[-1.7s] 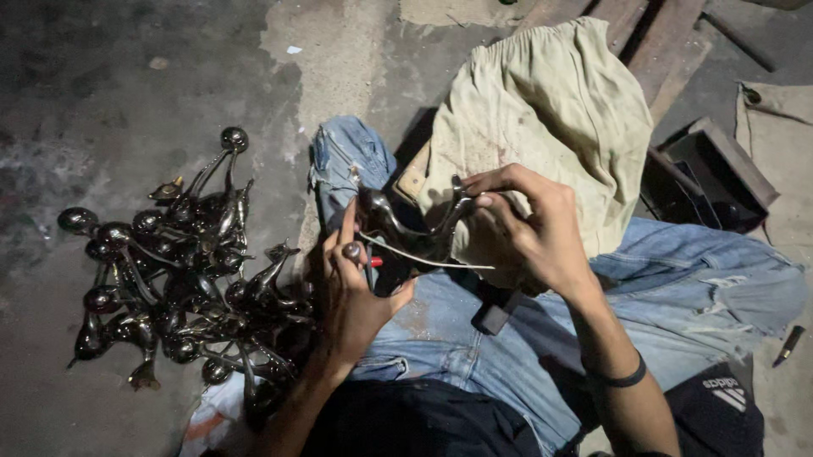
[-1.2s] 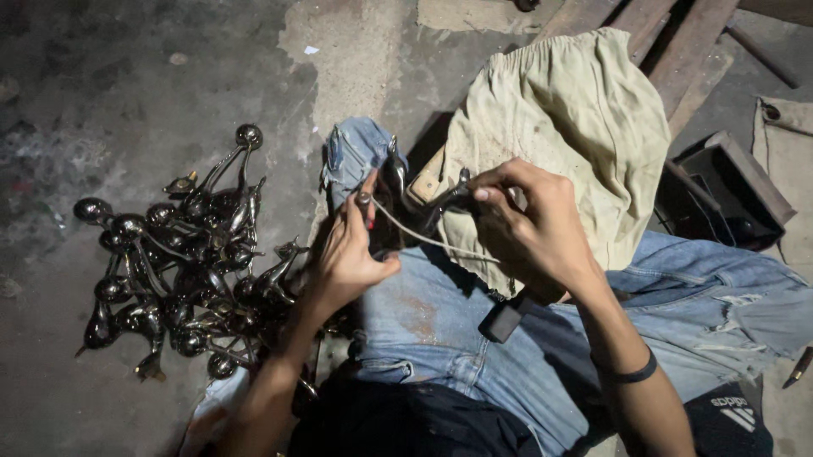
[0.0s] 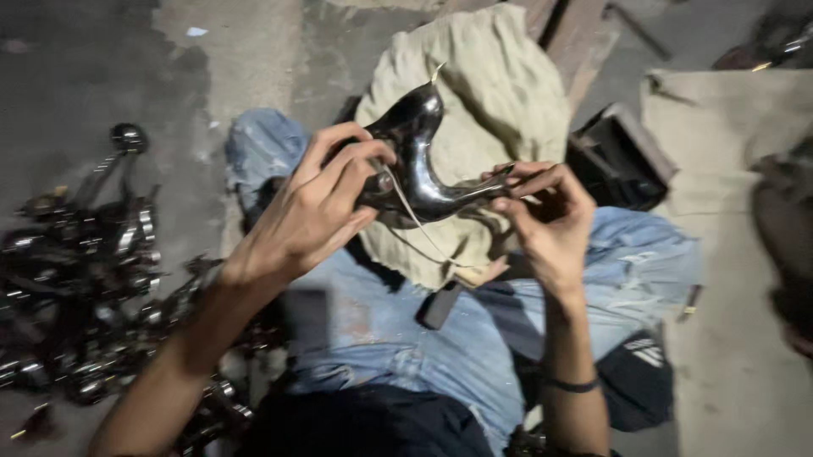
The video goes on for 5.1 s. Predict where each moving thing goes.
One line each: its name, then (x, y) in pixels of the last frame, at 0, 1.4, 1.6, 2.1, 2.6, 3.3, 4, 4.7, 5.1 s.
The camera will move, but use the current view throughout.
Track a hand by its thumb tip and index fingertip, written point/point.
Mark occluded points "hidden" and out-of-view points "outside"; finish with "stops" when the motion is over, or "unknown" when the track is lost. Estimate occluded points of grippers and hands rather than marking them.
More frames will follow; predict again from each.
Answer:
shiny dark metal deer figurine: (413, 165) (336, 154) (335, 147) (374, 141) stops
metal punch with red band: hidden (272, 150) (270, 150) (296, 73) (397, 101) (412, 94) (405, 82) (396, 92) (387, 97)
flat wooden striking stick: (438, 306) (438, 306) (438, 306) (438, 306) (471, 340) (637, 246) (446, 21) (430, 17) (425, 20)
thin pale cord: (417, 222) (367, 203) (368, 208) stops
left hand: (369, 212)/(374, 169) (304, 188)/(286, 149) (318, 197)/(291, 145) (347, 102)/(327, 80) (414, 120)/(404, 82) (413, 106)/(408, 59) (422, 97)/(423, 65) (408, 114)/(396, 81) (404, 115)/(390, 93)
right hand: (496, 198)/(518, 191) (401, 156)/(403, 141) (409, 166)/(416, 130) (622, 188)/(618, 183) (521, 302)/(529, 280) (652, 246)/(668, 239) (483, 47)/(483, 11) (473, 60)/outside (483, 44)/outside

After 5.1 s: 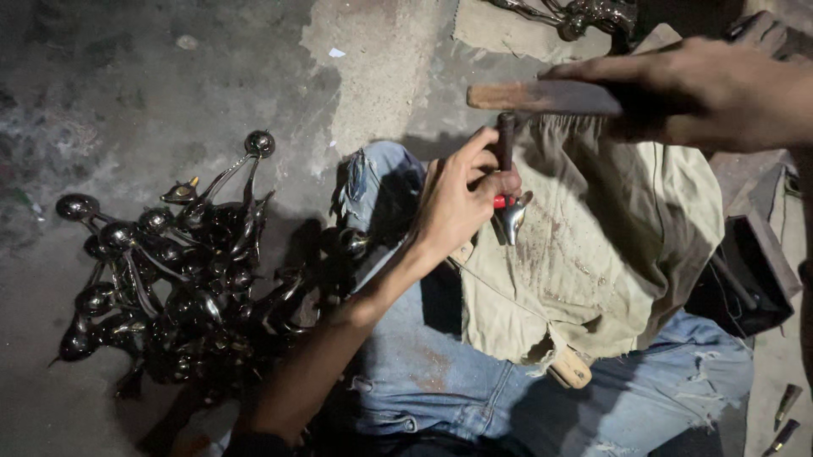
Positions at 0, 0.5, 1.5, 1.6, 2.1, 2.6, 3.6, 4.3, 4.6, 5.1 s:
metal punch with red band: (504, 152) (503, 165) (498, 188) (498, 192) (483, 174) (510, 144) (518, 154) stops
flat wooden striking stick: (578, 99) (575, 85) (557, 91) (556, 130) (581, 148) (653, 93) (602, 107) (629, 81) (663, 44) (611, 108)
left hand: (518, 174)/(507, 148) (510, 187)/(500, 158) (496, 204)/(492, 181) (498, 207)/(493, 188) (501, 193)/(491, 179) (516, 167)/(518, 138) (519, 176)/(524, 149) (521, 177)/(525, 157) (521, 180)/(524, 156) (514, 175)/(520, 151)
right hand: (620, 120)/(589, 51) (615, 130)/(577, 63) (630, 148)/(565, 112) (614, 137)/(547, 92) (613, 181)/(580, 103) (646, 165)/(670, 67) (632, 138)/(619, 58) (640, 132)/(626, 59) (650, 123)/(640, 57) (633, 151)/(616, 73)

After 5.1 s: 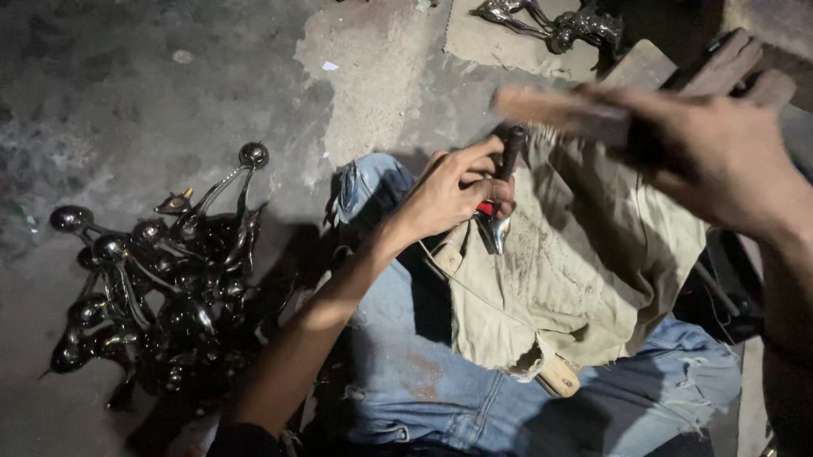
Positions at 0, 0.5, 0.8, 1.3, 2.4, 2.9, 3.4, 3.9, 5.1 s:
metal punch with red band: (507, 165) (509, 172) (511, 170) (505, 169) (500, 173) (500, 184) (499, 183) (497, 189) (492, 200)
flat wooden striking stick: (594, 121) (701, 83) (626, 92) (680, 60) (600, 123) (578, 146) (628, 83) (656, 84) (689, 93)
left hand: (504, 185)/(510, 162) (499, 191)/(511, 170) (499, 190)/(508, 161) (496, 186)/(506, 159) (499, 191)/(497, 166) (490, 196)/(495, 178) (489, 198)/(494, 185) (485, 201)/(492, 191) (487, 209)/(490, 202)
right hand: (619, 162)/(602, 86) (644, 127)/(652, 47) (614, 142)/(623, 80) (632, 122)/(652, 65) (620, 147)/(601, 89) (665, 161)/(622, 109) (626, 146)/(644, 56) (642, 148)/(647, 80) (667, 174)/(655, 91)

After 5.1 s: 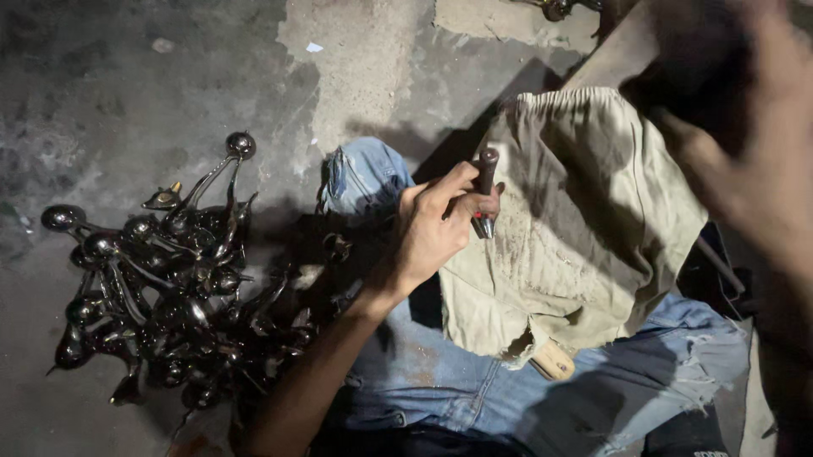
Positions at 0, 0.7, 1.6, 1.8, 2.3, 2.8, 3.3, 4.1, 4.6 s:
shiny dark metal deer figurine: (483, 227) (483, 227) (483, 227) (483, 227) (439, 201) (395, 226) (402, 192) (482, 224) (482, 224)
metal punch with red band: (485, 182) (488, 190) (453, 152) (458, 150) (343, 178) (327, 190) (334, 108) (481, 155) (493, 151)
flat wooden striking stick: (692, 57) (564, 152) (701, 166) (610, 177) (494, 166) (480, 222) (488, 212) (663, 112) (593, 95)
left hand: (481, 191)/(484, 183) (484, 198)/(489, 184) (474, 168)/(462, 148) (477, 165)/(467, 143) (371, 178)/(367, 172) (347, 185)/(340, 181) (355, 98)/(345, 92) (495, 182)/(488, 158) (497, 174)/(487, 130)
right hand: (670, 147)/(655, 56) (655, 176)/(597, 110) (613, 212)/(665, 159) (578, 218)/(613, 182) (500, 208)/(512, 150) (503, 251)/(497, 200) (499, 248)/(508, 193) (570, 179)/(619, 140) (588, 148)/(623, 98)

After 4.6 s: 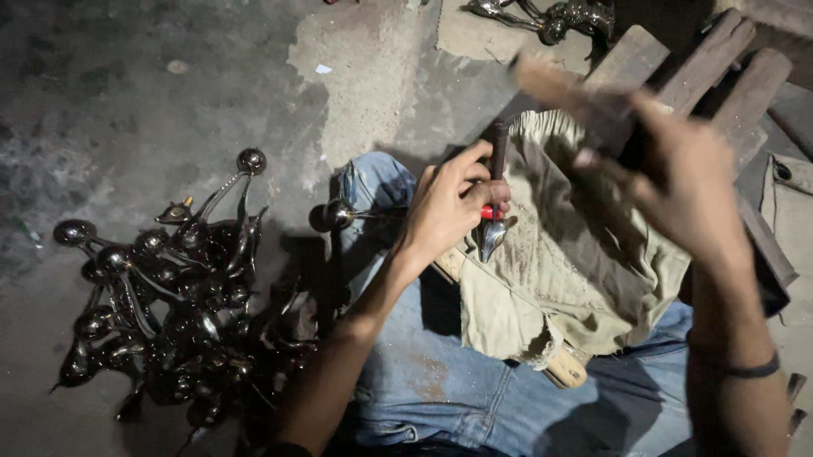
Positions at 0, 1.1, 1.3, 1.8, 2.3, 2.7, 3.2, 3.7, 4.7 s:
metal punch with red band: (497, 165) (486, 178) (486, 180) (489, 187) (487, 194) (486, 191) (486, 204) (486, 209) (486, 218)
flat wooden striking stick: (591, 112) (604, 42) (585, 82) (569, 133) (570, 129) (592, 90) (561, 153) (550, 163) (594, 113)
left hand: (501, 187)/(490, 145) (492, 189)/(484, 185) (492, 191)/(486, 185) (487, 196)/(489, 184) (480, 199)/(484, 191) (475, 203)/(481, 189) (474, 209)/(478, 190) (478, 213)/(483, 207) (480, 224)/(487, 223)
right hand: (588, 162)/(619, 115) (619, 116)/(603, 64) (607, 128)/(596, 73) (609, 141)/(578, 79) (630, 137)/(589, 80) (611, 144)/(593, 68) (625, 158)/(574, 98) (643, 168)/(586, 102) (612, 170)/(575, 115)

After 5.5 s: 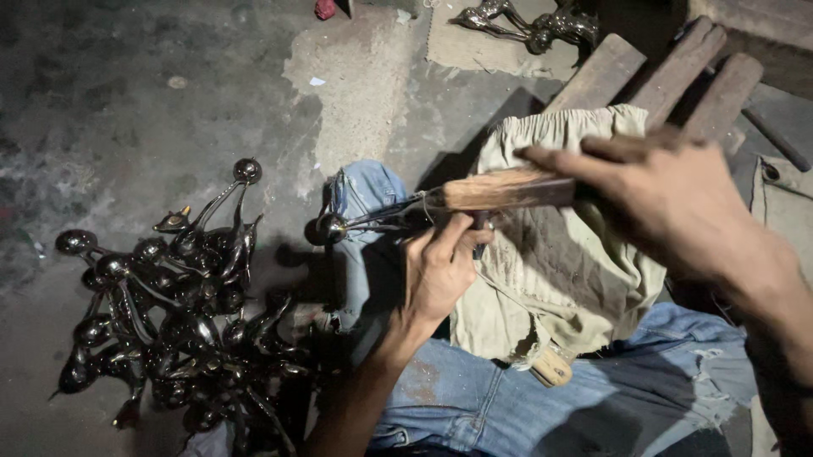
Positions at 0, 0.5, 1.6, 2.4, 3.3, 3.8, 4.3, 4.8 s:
shiny dark metal deer figurine: (422, 212) (422, 212) (422, 212) (449, 213) (457, 211) (462, 213) (471, 211) (471, 211)
metal punch with red band: (480, 228) (479, 230) (416, 203) (381, 202) (387, 198) (395, 195) stops
flat wooden striking stick: (540, 190) (540, 192) (601, 191) (498, 194) (505, 196) (513, 206) (488, 139) (547, 160)
pale green cloth: (556, 239) (556, 239) (556, 239) (556, 239) (556, 239) (556, 239) (569, 247) (584, 219)
left hand: (472, 230)/(476, 221) (470, 230)/(478, 227) (440, 213)/(438, 207) (482, 237)/(436, 167) (485, 240)/(434, 167) (490, 244)/(449, 183) (489, 241)/(468, 180) (492, 244)/(466, 178)
right hand: (595, 197)/(545, 149) (586, 197)/(561, 164) (616, 239)/(616, 151) (492, 249)/(515, 202) (499, 251)/(526, 198) (523, 252)/(524, 219) (496, 190)/(493, 151) (524, 218)/(536, 183)

